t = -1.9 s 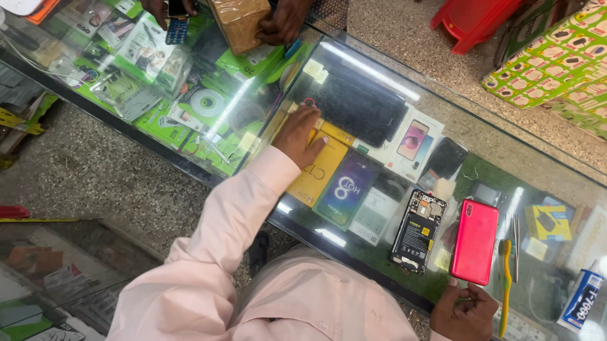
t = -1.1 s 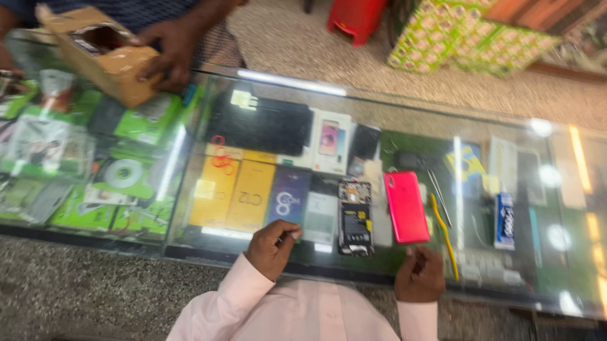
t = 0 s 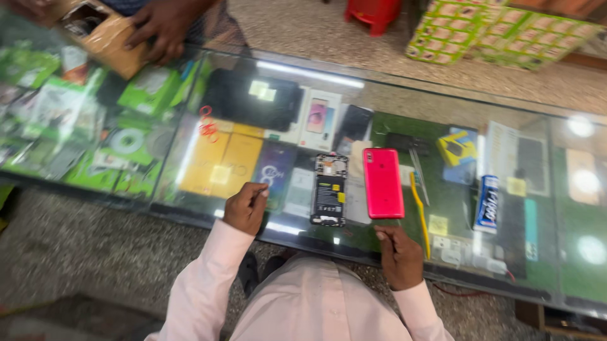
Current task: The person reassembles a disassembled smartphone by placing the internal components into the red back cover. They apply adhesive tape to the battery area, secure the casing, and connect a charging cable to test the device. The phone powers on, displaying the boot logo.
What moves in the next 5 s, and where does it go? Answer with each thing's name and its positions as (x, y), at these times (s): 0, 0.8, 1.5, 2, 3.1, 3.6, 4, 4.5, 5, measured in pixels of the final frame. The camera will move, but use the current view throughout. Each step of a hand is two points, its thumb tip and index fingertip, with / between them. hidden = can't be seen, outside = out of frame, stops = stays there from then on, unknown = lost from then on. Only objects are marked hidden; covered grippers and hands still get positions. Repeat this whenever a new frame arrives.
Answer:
yellow toothbrush: (420, 214) (420, 214) (420, 214) (420, 214) (420, 214) (420, 214) (426, 205) (474, 204) (467, 210)
left hand: (265, 193)/(264, 187) (245, 214)/(233, 232) (242, 266)/(230, 265) (227, 252)/(224, 245) (314, 130)/(332, 85) (246, 206)/(247, 195) (249, 193)/(247, 189) (249, 188)/(246, 189) (253, 185)/(237, 196)
right hand: (383, 233)/(381, 230) (360, 259)/(371, 268) (343, 311)/(349, 313) (363, 313)/(368, 312) outside (405, 254)/(417, 250) (434, 227)/(443, 222) (448, 223)/(459, 223) (407, 221)/(410, 226)

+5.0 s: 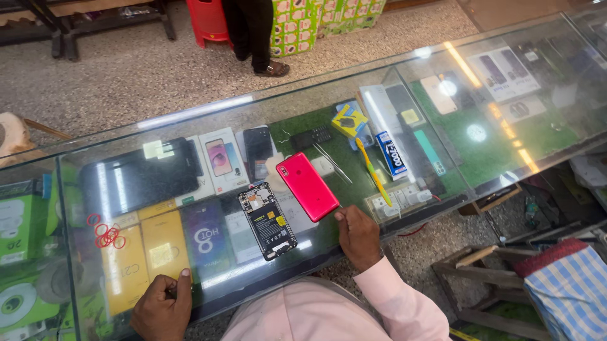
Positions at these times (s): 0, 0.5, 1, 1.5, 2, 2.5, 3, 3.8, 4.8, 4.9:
red phone back cover: (307, 187) (307, 187) (307, 187) (307, 187) (307, 187) (307, 187) (307, 187) (333, 169) (338, 169) (338, 169)
left hand: (186, 271)/(176, 292) (188, 269)/(179, 287) (184, 264)/(175, 284) (184, 264)/(176, 283) (181, 268)/(175, 288) (187, 272)/(179, 292) (184, 276)/(174, 292) (184, 279)/(172, 294) (217, 190)/(209, 174) (216, 185)/(209, 171)
right hand: (338, 213)/(342, 215) (329, 219)/(348, 232) (327, 217)/(344, 229) (324, 219)/(343, 230) (334, 228)/(354, 237) (335, 221)/(352, 230) (329, 219)/(342, 226) (326, 192)/(325, 177) (312, 213)/(316, 208) (312, 213)/(317, 207)

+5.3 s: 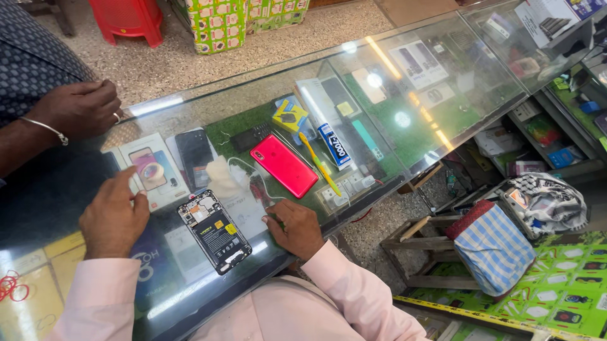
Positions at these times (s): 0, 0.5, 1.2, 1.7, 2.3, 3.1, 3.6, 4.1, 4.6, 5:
small roll of white tape: (152, 172) (172, 163) (241, 247) (244, 265) (247, 277) (246, 280) (245, 279) (247, 279) stops
left hand: (143, 193)/(135, 169) (181, 185)/(186, 172) (233, 259)/(239, 244) (232, 282)/(230, 262) (244, 292)/(233, 272) (241, 293)/(232, 274) (239, 291)/(230, 276) (240, 290)/(234, 272) (238, 289)/(236, 270) (242, 289)/(240, 270)
right hand: (265, 218)/(269, 211) (266, 219)/(270, 212) (257, 257)/(253, 227) (262, 274)/(259, 247) (264, 277)/(259, 264) (260, 284)/(257, 267) (259, 284)/(256, 265) (259, 288)/(265, 272) (246, 299)/(256, 287) (251, 297)/(263, 290)

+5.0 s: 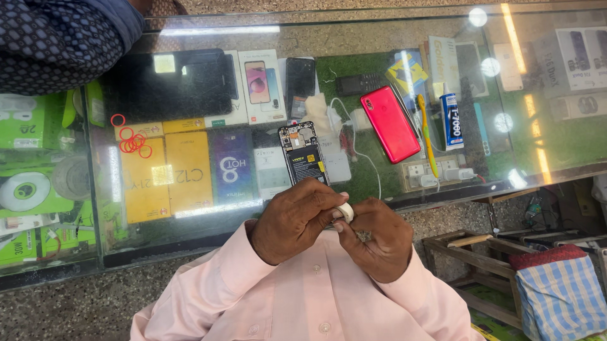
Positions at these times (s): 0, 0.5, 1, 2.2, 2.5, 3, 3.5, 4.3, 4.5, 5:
small roll of white tape: (343, 211) (343, 212) (334, 212) (319, 210) (316, 218) (290, 201) (290, 191) (296, 193) stops
left hand: (337, 213)/(345, 195) (337, 214)/(342, 197) (331, 208)/(334, 191) (325, 221)/(313, 214) (318, 230)/(306, 228) (294, 201)/(286, 206) (302, 192)/(287, 197) (305, 192)/(291, 195) stops
right hand: (338, 224)/(356, 222) (338, 223)/(353, 221) (351, 220)/(350, 209) (339, 205)/(343, 200) (329, 208)/(339, 200) (323, 188)/(342, 181) (330, 180)/(349, 170) (323, 184)/(339, 172) stops

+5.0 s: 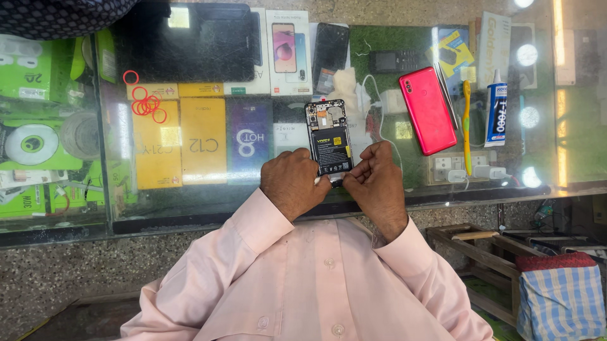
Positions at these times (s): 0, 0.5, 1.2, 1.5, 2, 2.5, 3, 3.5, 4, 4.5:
small roll of white tape: (316, 180) hidden hidden hidden hidden hidden (236, 146) stops
left hand: (325, 182)/(310, 180) (326, 182)/(309, 181) (311, 179)/(303, 182) (311, 182)/(305, 183) (311, 191)/(310, 183) (312, 196)/(314, 189) (243, 156)/(239, 149) (244, 158)/(238, 149) (318, 203)/(322, 178) (308, 202)/(315, 182)
right hand: (346, 173)/(364, 157) (363, 172)/(373, 158) (347, 200)/(325, 178) (346, 200)/(324, 178) (337, 200)/(324, 180) (340, 203)/(326, 185) (338, 203)/(318, 179) (343, 202)/(327, 178) (338, 204)/(334, 176) (340, 207)/(349, 175)

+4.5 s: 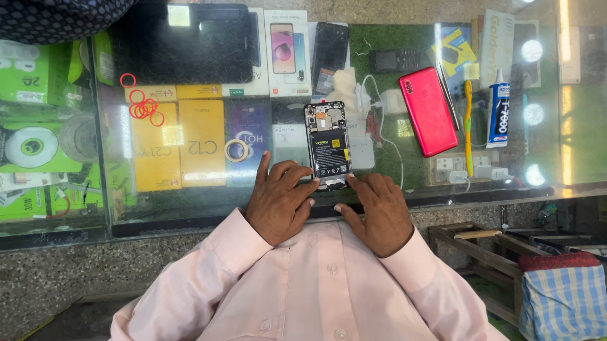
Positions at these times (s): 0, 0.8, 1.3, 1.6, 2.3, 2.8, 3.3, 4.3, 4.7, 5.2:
opened smartphone with exposed battery: (328, 145) (329, 143) (329, 147) (333, 145) (335, 148) (310, 171) (291, 171) (301, 182) (310, 175) (312, 170)
red phone back cover: (428, 112) (428, 112) (428, 112) (428, 112) (428, 112) (428, 112) (427, 109) (418, 139) (365, 165) (320, 173)
left hand: (308, 204)/(315, 184) (303, 206)/(312, 184) (320, 217)/(319, 169) (318, 211)/(315, 165) (308, 195)/(312, 165) (312, 178)/(316, 160) (280, 170)/(292, 145) (272, 173)/(312, 152) (290, 179)/(318, 149) (311, 185)/(327, 146)
right hand: (340, 209)/(350, 177) (347, 208)/(320, 184) (344, 189)/(346, 159) (338, 183)/(347, 154) (348, 156)/(351, 133) (329, 183)/(327, 155) (414, 138)/(439, 117) (428, 162)/(425, 137) (375, 193)/(372, 155) (336, 211)/(354, 162)

